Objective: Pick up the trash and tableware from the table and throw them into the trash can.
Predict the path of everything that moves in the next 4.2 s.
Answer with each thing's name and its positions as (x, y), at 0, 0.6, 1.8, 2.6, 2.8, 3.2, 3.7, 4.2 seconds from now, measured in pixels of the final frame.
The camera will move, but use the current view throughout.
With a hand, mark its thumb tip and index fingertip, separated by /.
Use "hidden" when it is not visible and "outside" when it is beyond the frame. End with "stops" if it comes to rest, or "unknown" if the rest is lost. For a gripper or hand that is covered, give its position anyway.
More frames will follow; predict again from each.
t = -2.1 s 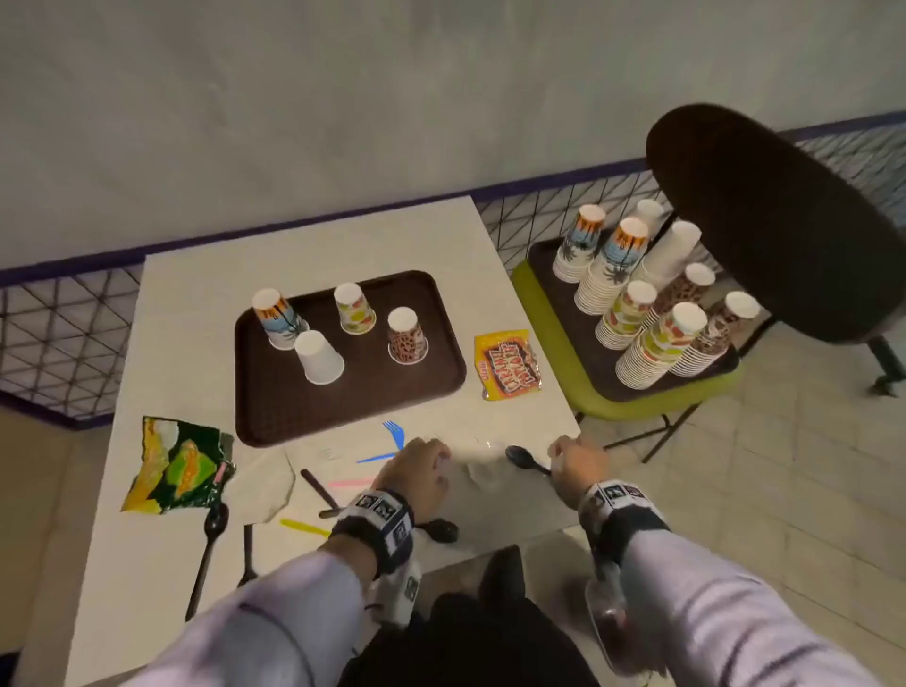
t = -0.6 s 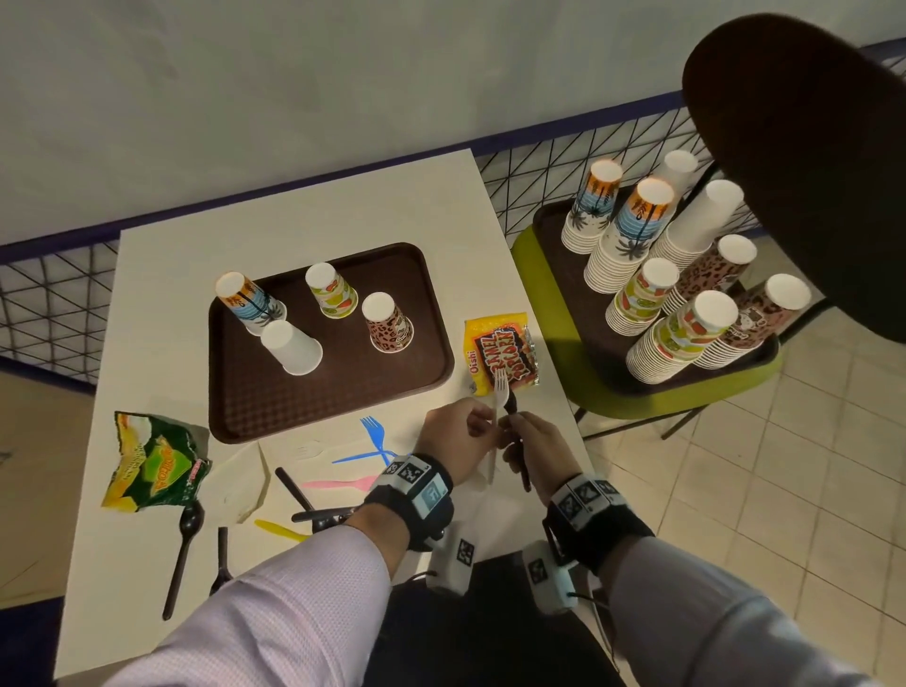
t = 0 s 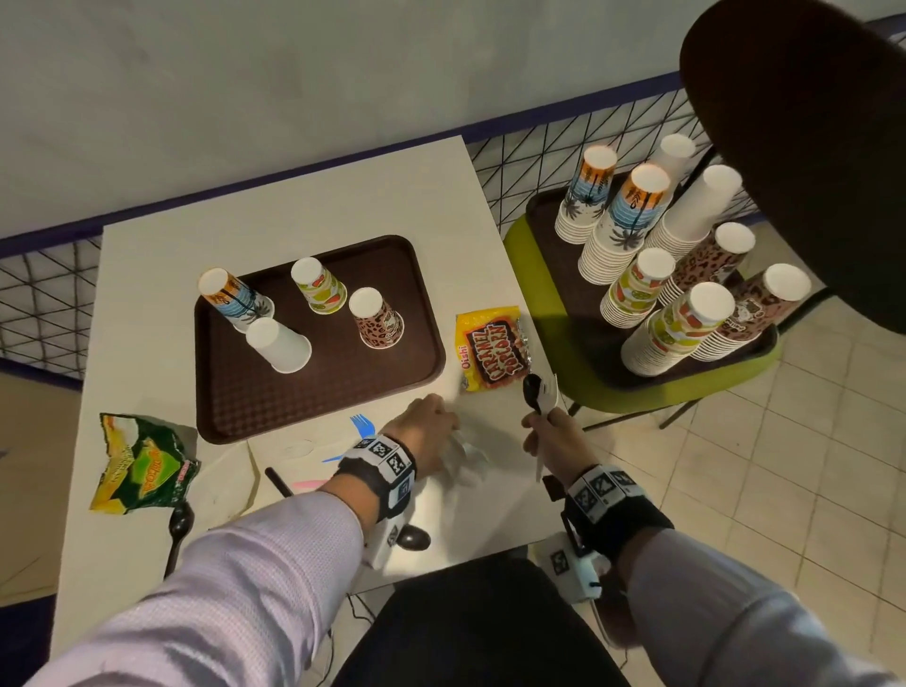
black plastic spoon: (534, 397) (550, 406) hidden hidden hidden hidden hidden hidden
white plastic fork: (546, 408) (565, 417) hidden hidden hidden hidden (546, 332) (466, 384)
white plastic spoon: (460, 456) hidden (538, 366) (552, 322) (532, 323) (543, 318) (560, 331) (476, 392)
yellow snack packet: (491, 348) (491, 348) (491, 348) (496, 347) (493, 347) (496, 348) (486, 358) (426, 436)
left hand: (445, 463)/(456, 421) (474, 440)/(470, 431) (535, 363)/(526, 369) (476, 352)/(462, 339) (477, 357)/(461, 340) (474, 341)/(451, 328) (447, 334)/(467, 355) (403, 424)/(413, 384)
right hand: (536, 418)/(524, 429) (554, 428)/(545, 438) (540, 372)/(518, 401) (535, 345)/(541, 352) (520, 344)/(529, 348) (518, 344)/(527, 343) (516, 360)/(524, 360) (454, 406)/(446, 401)

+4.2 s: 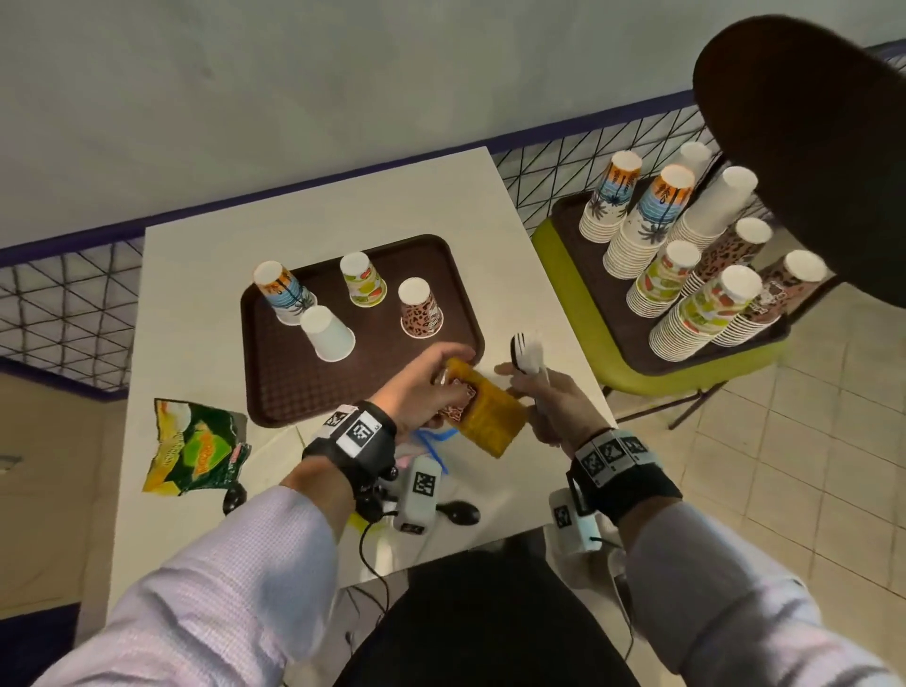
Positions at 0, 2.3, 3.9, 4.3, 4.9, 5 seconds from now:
yellow snack packet: (483, 408) hidden hidden (695, 578) hidden hidden

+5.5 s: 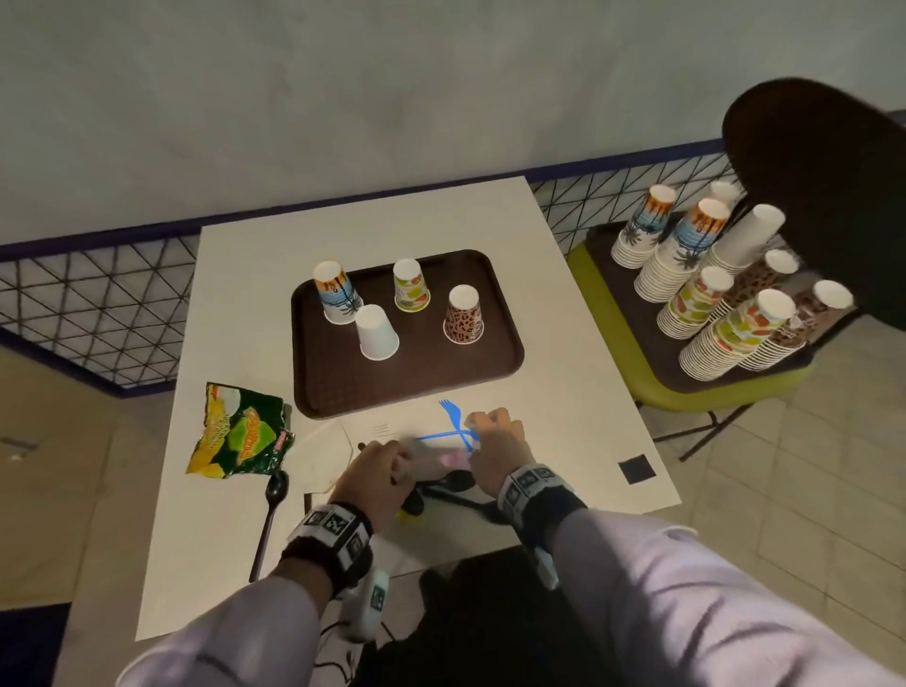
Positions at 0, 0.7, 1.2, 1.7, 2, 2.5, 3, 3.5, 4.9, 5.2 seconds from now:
blue plastic fork: (457, 422) (457, 422) (457, 422) (455, 416) (467, 414) (500, 395) (476, 383) (495, 394) (488, 381) (474, 382)
blue plastic fork: (442, 435) (463, 429) (431, 410) (418, 404) (430, 418) (442, 412) (492, 409) (483, 394) (466, 395) (463, 400)
white plastic fork: (382, 428) hidden hidden hidden hidden hidden (496, 418) (478, 379) (468, 380) (467, 392)
left hand: (408, 475)/(411, 463) (443, 438)/(442, 411) (415, 418)/(414, 416) (406, 421)/(398, 410) (413, 425)/(411, 407) (426, 410)/(421, 406) (469, 406)/(475, 384) (477, 407)/(474, 381) (459, 366)/(450, 373) (462, 364)/(461, 359)
right hand: (471, 455)/(469, 424) (478, 422)/(476, 423) (469, 396)/(468, 397) (468, 427)/(471, 422) (485, 424)/(485, 425) (515, 410)/(518, 415) (490, 383)/(475, 409) (492, 421)/(481, 411) (484, 396)/(469, 410) (465, 413)/(463, 415)

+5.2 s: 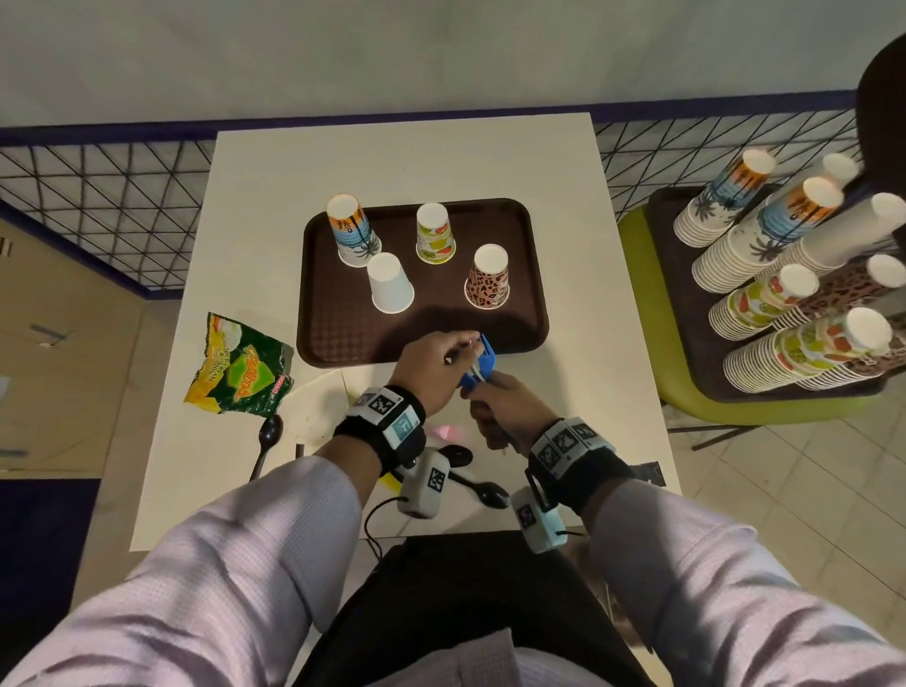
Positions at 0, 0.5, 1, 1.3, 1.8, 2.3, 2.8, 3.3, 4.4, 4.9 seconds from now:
blue plastic fork: (486, 363) (531, 392) (543, 409) (516, 431) (498, 450) (529, 403) (536, 351) (524, 345) (499, 335) (510, 334)
blue plastic fork: (473, 373) (520, 396) (532, 411) (505, 438) (492, 464) (520, 408) (528, 352) hidden hidden hidden
pink plastic fork: (444, 432) (444, 433) (459, 407) (443, 435) (458, 386) (473, 357) (482, 362) (478, 347) (478, 345) (486, 349)
black plastic spoon: (453, 456) (453, 456) (453, 456) (449, 456) (468, 394) (486, 364) (498, 364) (494, 352) hidden hidden
black plastic spoon: (478, 489) (478, 489) (478, 489) (478, 489) (471, 479) (499, 420) (502, 388) (508, 356) (492, 360) (506, 365)
left hand: (474, 341)/(475, 332) (438, 432)/(425, 426) (438, 409)/(435, 408) (437, 452)/(430, 441) (452, 402)/(442, 399) (471, 372)/(461, 384) (488, 379)/(488, 390) (486, 379)/(494, 396) (476, 419)/(474, 437) (361, 446)/(363, 446)
right hand: (470, 395)/(467, 396) (522, 423)/(513, 425) (533, 435)/(524, 441) (506, 460)/(513, 459) (491, 488)/(504, 471) (516, 439)/(524, 431) (507, 379)/(516, 392) (481, 358)/(482, 374) (462, 371)/(464, 384) (483, 381)/(472, 385)

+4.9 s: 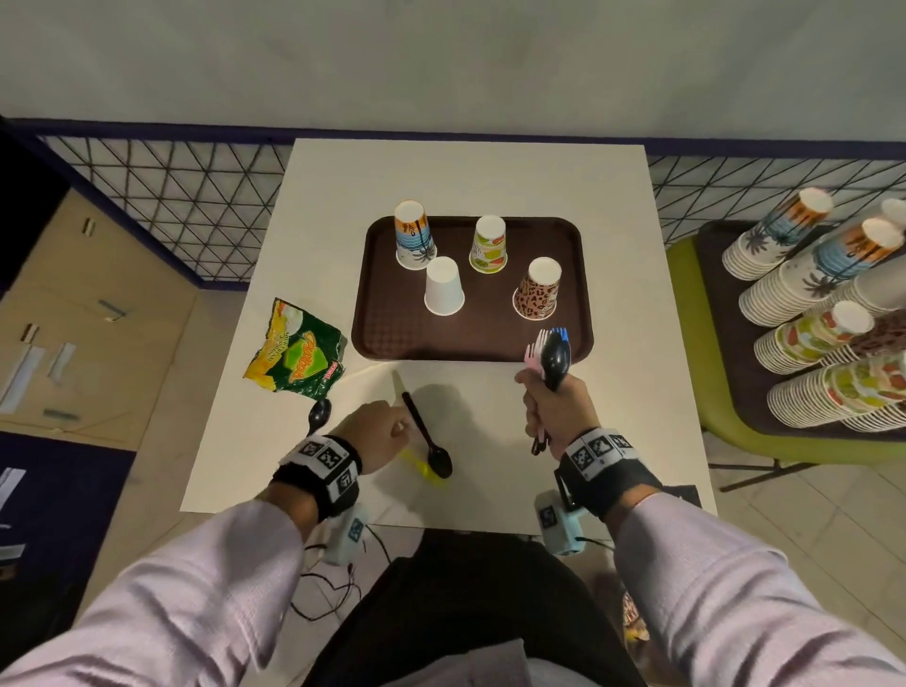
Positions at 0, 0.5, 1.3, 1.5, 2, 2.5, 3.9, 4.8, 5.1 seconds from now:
blue plastic fork: (563, 340) (550, 368) (579, 381) (585, 382) (580, 372) (572, 348) hidden (479, 388) (480, 388)
pink plastic fork: (535, 354) (522, 381) (548, 391) (556, 393) (552, 385) (540, 349) hidden hidden hidden
black plastic spoon: (553, 371) (543, 395) (566, 405) (574, 406) (570, 396) (557, 373) hidden hidden hidden
black plastic spoon: (426, 436) (426, 436) (444, 462) (447, 455) (507, 404) (502, 378) hidden hidden hidden
yellow plastic fork: (422, 466) (422, 472) (443, 449) (447, 445) (496, 397) (522, 365) hidden (425, 388) (424, 394)
left hand: (407, 434)/(408, 435) (413, 458)/(416, 454) (425, 424)/(434, 425) (421, 424)/(432, 427) (471, 411)/(471, 405) (518, 384)/(509, 379) (518, 353)/(516, 364) (320, 448)/(303, 430) (304, 445)/(298, 441)
right hand: (530, 384)/(519, 387) (518, 408)/(514, 413) (541, 413)/(544, 426) (550, 413)/(552, 429) (548, 405)/(543, 414) (523, 364)/(525, 387) (481, 422)/(486, 427) (460, 424)/(481, 433) (462, 420)/(480, 430)

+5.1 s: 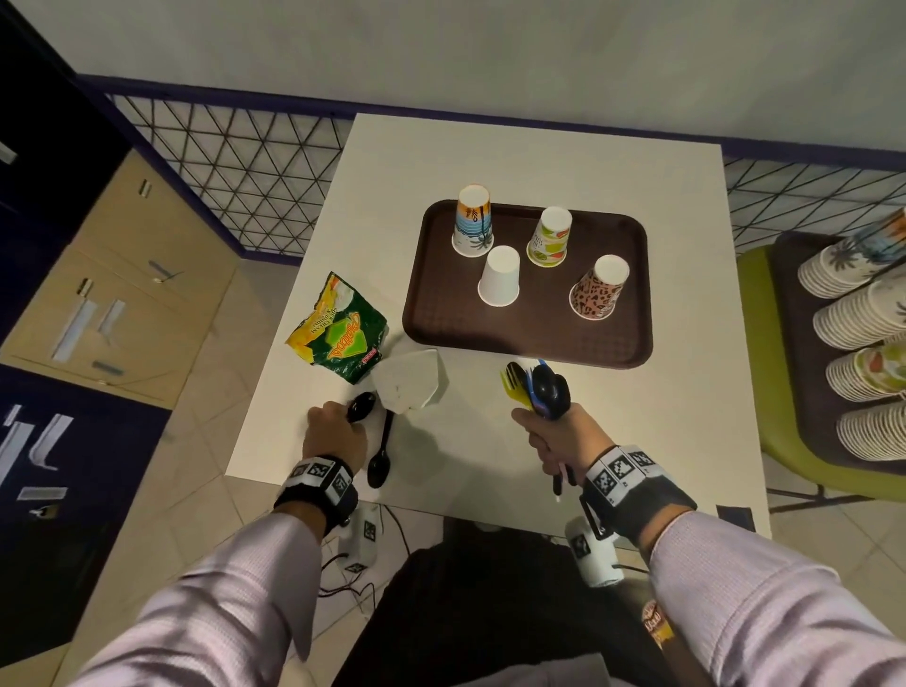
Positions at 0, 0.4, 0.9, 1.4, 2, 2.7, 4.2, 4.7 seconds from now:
blue plastic fork: (538, 385) (554, 382) (578, 383) (570, 350) (559, 351) (561, 358) (522, 339) (531, 341)
yellow plastic fork: (517, 388) (529, 392) (547, 396) (542, 358) (536, 361) (544, 443) (513, 376) (520, 376)
black plastic spoon: (358, 409) (387, 441) (438, 455) (508, 371) (520, 363) hidden hidden hidden
black plastic spoon: (381, 452) (381, 452) (446, 461) (503, 381) (514, 369) hidden hidden hidden
white paper napkin: (408, 380) (408, 380) (408, 380) (408, 380) (408, 380) (408, 380) (427, 365) (433, 395)
left hand: (349, 424)/(343, 419) (377, 453)/(389, 429) (432, 458)/(432, 449) (501, 381)/(510, 376) (527, 373)/(532, 388) (541, 348)/(507, 331) (428, 357)/(423, 338) (432, 402)/(421, 360)
right hand: (516, 416)/(535, 428) (528, 424)/(549, 437) (546, 426)/(559, 448) (533, 385)/(516, 400) (528, 393)/(513, 399) (523, 399)/(519, 412) (491, 387)/(510, 397) (500, 387)/(517, 415)

